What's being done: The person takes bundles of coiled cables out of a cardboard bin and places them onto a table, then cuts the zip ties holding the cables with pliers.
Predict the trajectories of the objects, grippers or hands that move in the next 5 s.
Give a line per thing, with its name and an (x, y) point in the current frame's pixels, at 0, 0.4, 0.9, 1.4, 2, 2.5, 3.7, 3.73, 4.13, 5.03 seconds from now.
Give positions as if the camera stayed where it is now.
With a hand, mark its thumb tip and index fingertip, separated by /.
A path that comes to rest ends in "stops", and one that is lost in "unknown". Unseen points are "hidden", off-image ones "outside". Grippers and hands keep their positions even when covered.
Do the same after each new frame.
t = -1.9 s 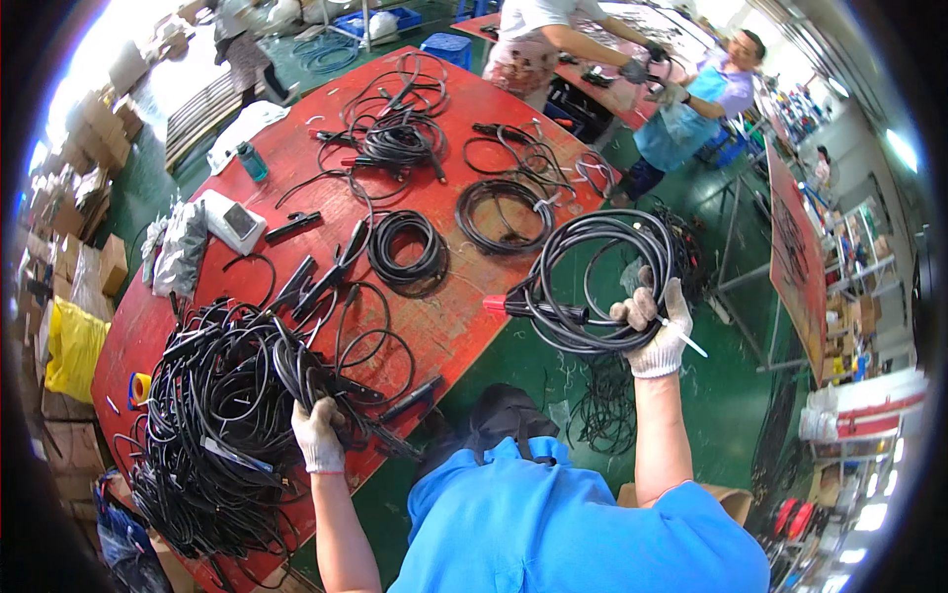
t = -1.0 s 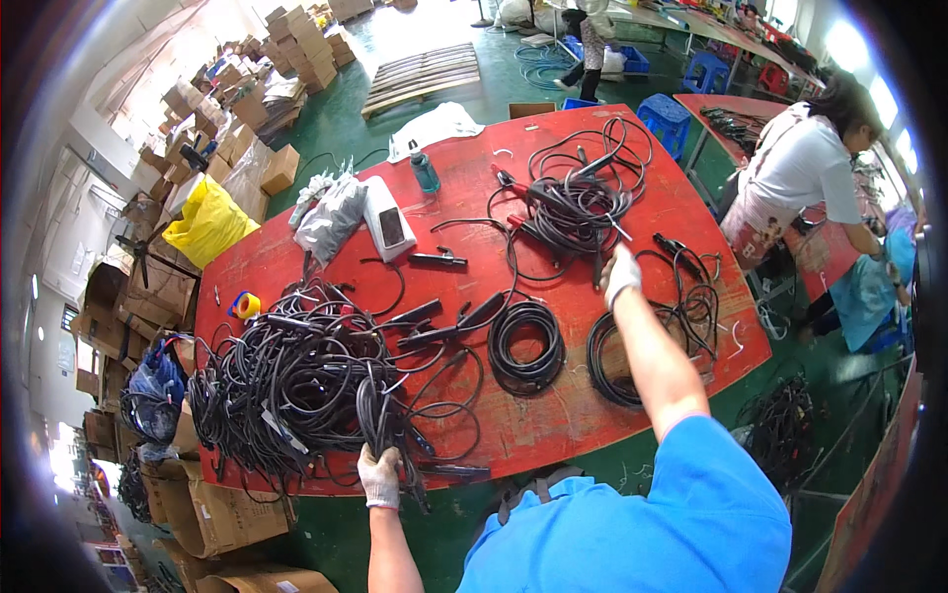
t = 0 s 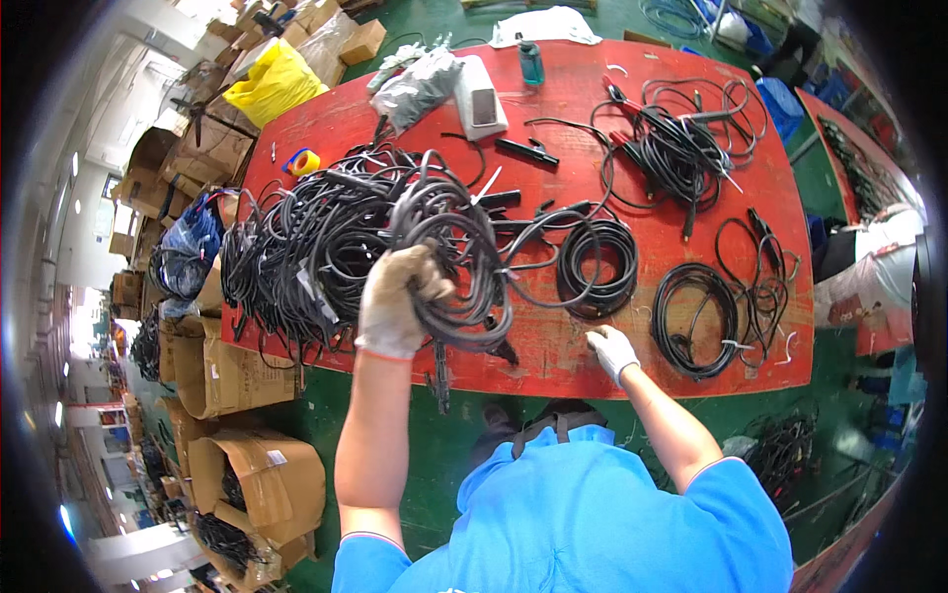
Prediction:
loosely coiled black cable bundle: (452, 264) (482, 314) stops
large tangled heap of black cables: (326, 252) (326, 252) (326, 252) (326, 252) (326, 252) (326, 252) (326, 277) (327, 277) (347, 289) (367, 301)
left hand: (421, 249)/(438, 252) (473, 367)/(457, 342) (394, 467)/(400, 465) (345, 460)/(353, 459) (259, 370)/(258, 369) (242, 311)/(236, 304) (241, 310)/(236, 302) (241, 310)/(235, 302) (234, 277)/(234, 269) (297, 247)/(308, 238)
right hand: (588, 336)/(588, 339) (543, 363)/(550, 357) (417, 408)/(423, 399) (313, 401)/(319, 397) (276, 349)/(283, 344) (235, 331)/(241, 327) (243, 314)/(240, 307) (243, 315)/(240, 309) (258, 340)/(257, 334) (272, 351)/(270, 345)

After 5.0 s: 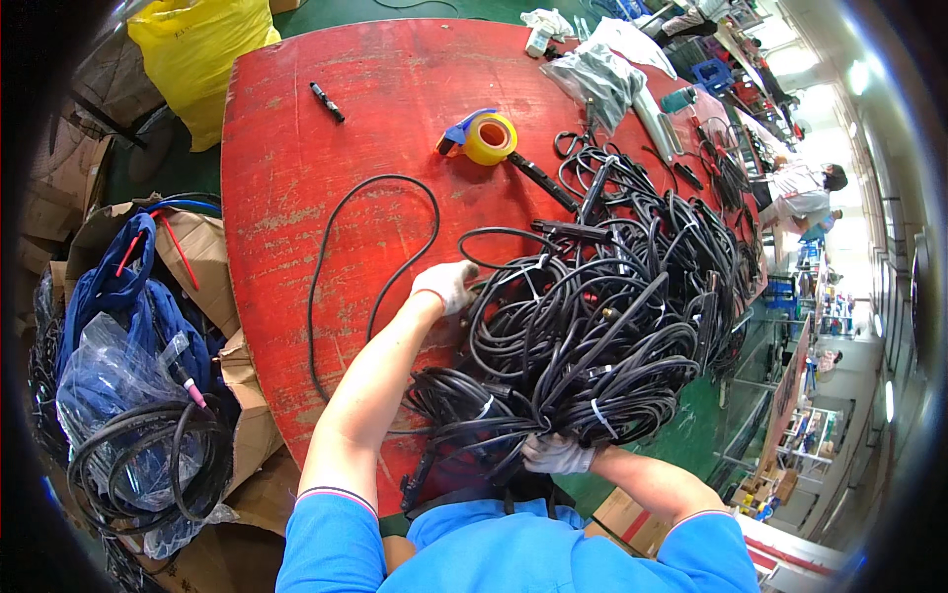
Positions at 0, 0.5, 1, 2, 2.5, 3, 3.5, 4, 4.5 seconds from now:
large tangled heap of black cables: (592, 326) (589, 315) (580, 300) (564, 284) (587, 262) stops
small cutting pliers: hidden hidden hidden (437, 478) (655, 469) (703, 457) (705, 442) (735, 374) (751, 352)
left hand: (471, 293)/(473, 272) (475, 273)/(470, 270) (437, 285)/(424, 282) (467, 484)/(462, 476) (651, 497)/(647, 494) (694, 467)/(680, 467) (722, 409)/(715, 405) (747, 317)/(739, 292) (715, 267)/(707, 260)
right hand: (539, 458)/(530, 455) (530, 460)/(524, 454) (502, 447)/(498, 440) (511, 472)/(506, 455) (661, 480)/(652, 450) (705, 466)/(700, 458) (708, 435)/(706, 435) (734, 370)/(732, 368) (748, 351)/(748, 350)

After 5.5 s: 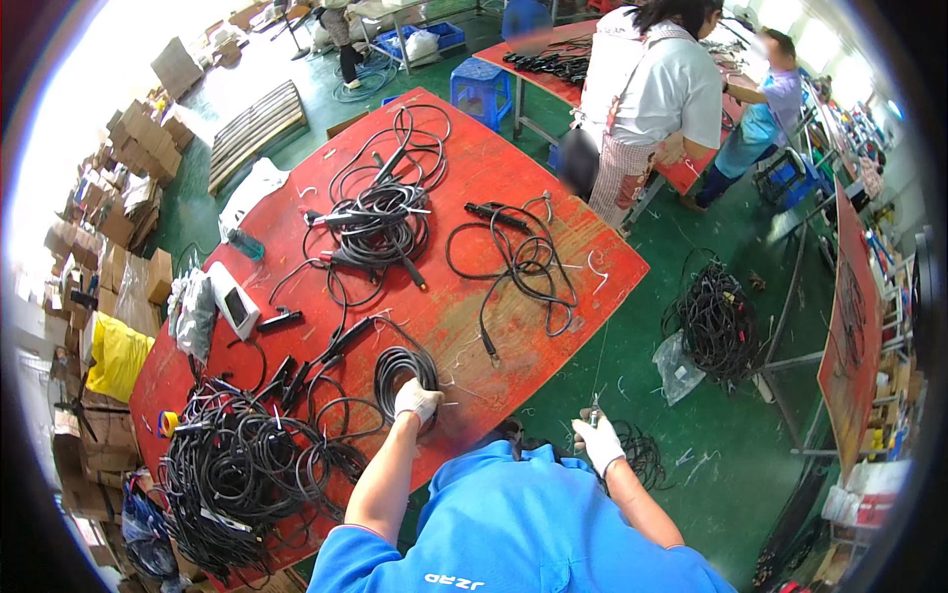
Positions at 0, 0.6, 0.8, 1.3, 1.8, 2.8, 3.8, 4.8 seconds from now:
loosely coiled black cable bundle: (329, 471) (329, 471) (329, 471) (329, 471) (329, 471) (350, 463) (347, 417) (335, 436)
small cutting pliers: (592, 417) (602, 432) (608, 444) (605, 468) (595, 413) (431, 452) (447, 375) (355, 442)
tight round black cable coil: (406, 385) (469, 318) (514, 275) (562, 249) stops
left hand: (438, 395)/(425, 390) (481, 313)/(482, 311) (532, 269)/(532, 271) (548, 317)/(536, 293) (468, 408)/(463, 404) (327, 439)/(324, 439) (282, 403)/(300, 409) (336, 450)/(333, 439)
right hand: (573, 423)/(580, 416) (586, 433)/(593, 428) (592, 443)/(597, 440) (592, 467)/(597, 466) (582, 422)/(584, 414) (422, 468)/(428, 461) (439, 376)/(436, 376) (351, 465)/(350, 458)

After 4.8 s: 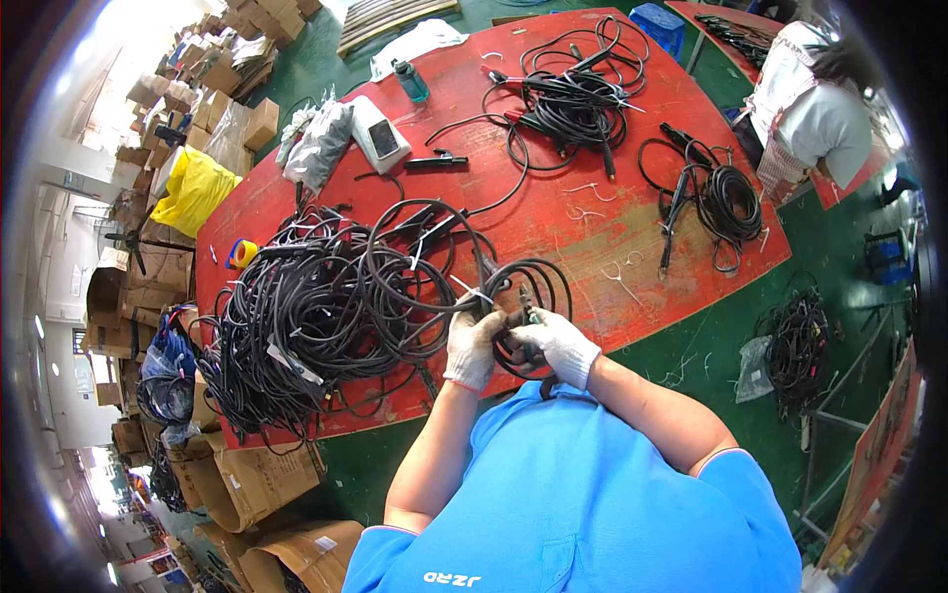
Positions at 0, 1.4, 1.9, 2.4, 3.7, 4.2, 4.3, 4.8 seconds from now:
loosely coiled black cable bundle: (496, 296) (510, 302) (500, 301) (595, 224) (678, 212) (705, 213) (720, 215) (696, 211)
small cutting pliers: (526, 307) (511, 330) (607, 323) (676, 338) (691, 350) (675, 343) (678, 358) (678, 360)
left hand: (498, 311)/(496, 298) (496, 318)/(509, 319) (468, 295)/(474, 313) (594, 237)/(581, 244) (475, 343)/(463, 328) (537, 279)/(535, 280) (585, 251)/(583, 254) (635, 288)/(622, 268)
right hand: (514, 332)/(508, 325) (504, 345)/(501, 356) (586, 332)/(589, 338) (659, 338)/(658, 343) (677, 348)/(676, 353) (660, 343)/(660, 346) (662, 358)/(662, 361) (664, 362)/(665, 364)

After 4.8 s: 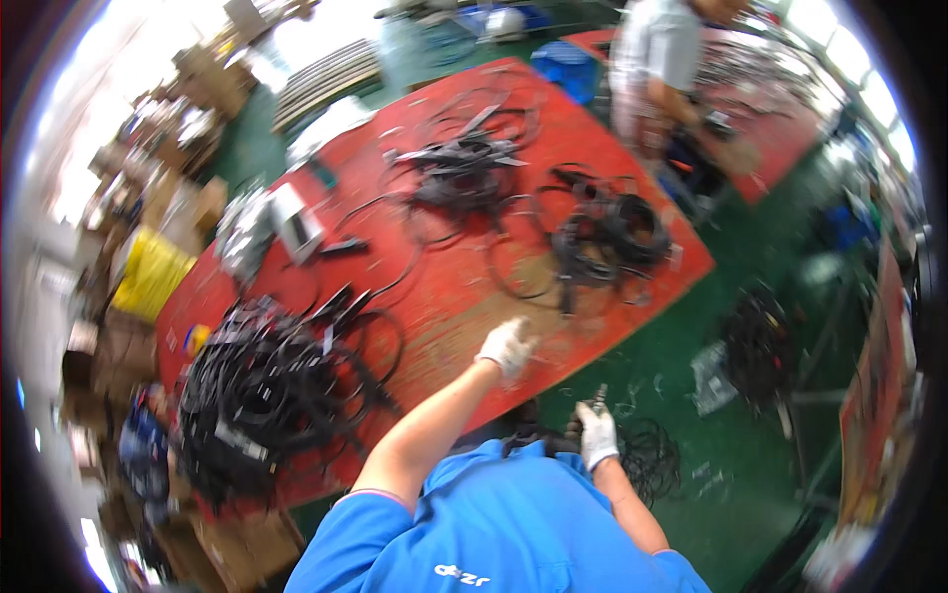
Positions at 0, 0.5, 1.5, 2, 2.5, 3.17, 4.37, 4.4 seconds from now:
small cutting pliers: (597, 400) (531, 359) (516, 388) (404, 388) (394, 431) (406, 411) (559, 378) (561, 377)
coiled black cable bundle: (348, 382) (348, 382) (353, 351) (348, 383) (376, 392) (404, 376) (388, 334) (391, 332)
left hand: (538, 339)/(526, 321) (353, 409)/(340, 407) (382, 336)/(378, 339) (366, 398)/(360, 384) (346, 397)/(383, 385) (360, 380)/(396, 387) (377, 336)/(377, 345) (391, 333)/(389, 339)
right hand: (581, 405)/(583, 406) (518, 366)/(528, 368) (501, 402)/(508, 399) (403, 412)/(404, 405) (380, 426)/(384, 433) (394, 423)/(399, 427) (539, 385)/(544, 386) (542, 385)/(546, 386)

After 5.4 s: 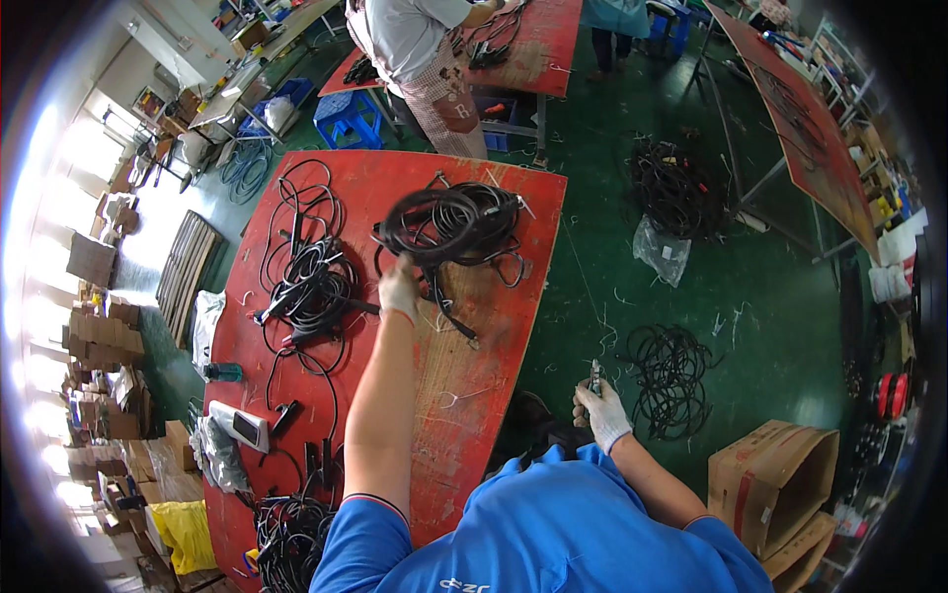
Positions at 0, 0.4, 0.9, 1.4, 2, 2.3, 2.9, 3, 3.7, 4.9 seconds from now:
small cutting pliers: (595, 378) (543, 375) (411, 433) (444, 453) (440, 463) (442, 458) (452, 455) (450, 458) (439, 474) (382, 524)
coiled black cable bundle: (441, 225) (456, 245) stops
black cable with silver clamp: outside outside outside outside outside outside outside outside outside (369, 592)
left hand: (407, 259)/(414, 265) (400, 444)/(395, 442) (362, 576)/(355, 578) outside outside outside outside outside outside outside
right hand: (578, 388)/(581, 389) (542, 385)/(544, 380) (423, 435)/(427, 429) (456, 457)/(459, 450) (451, 465)/(455, 458) (453, 463)/(456, 455) (460, 461)/(464, 453) (460, 464)/(463, 456) (451, 477)/(456, 469) (363, 571)/(355, 561)

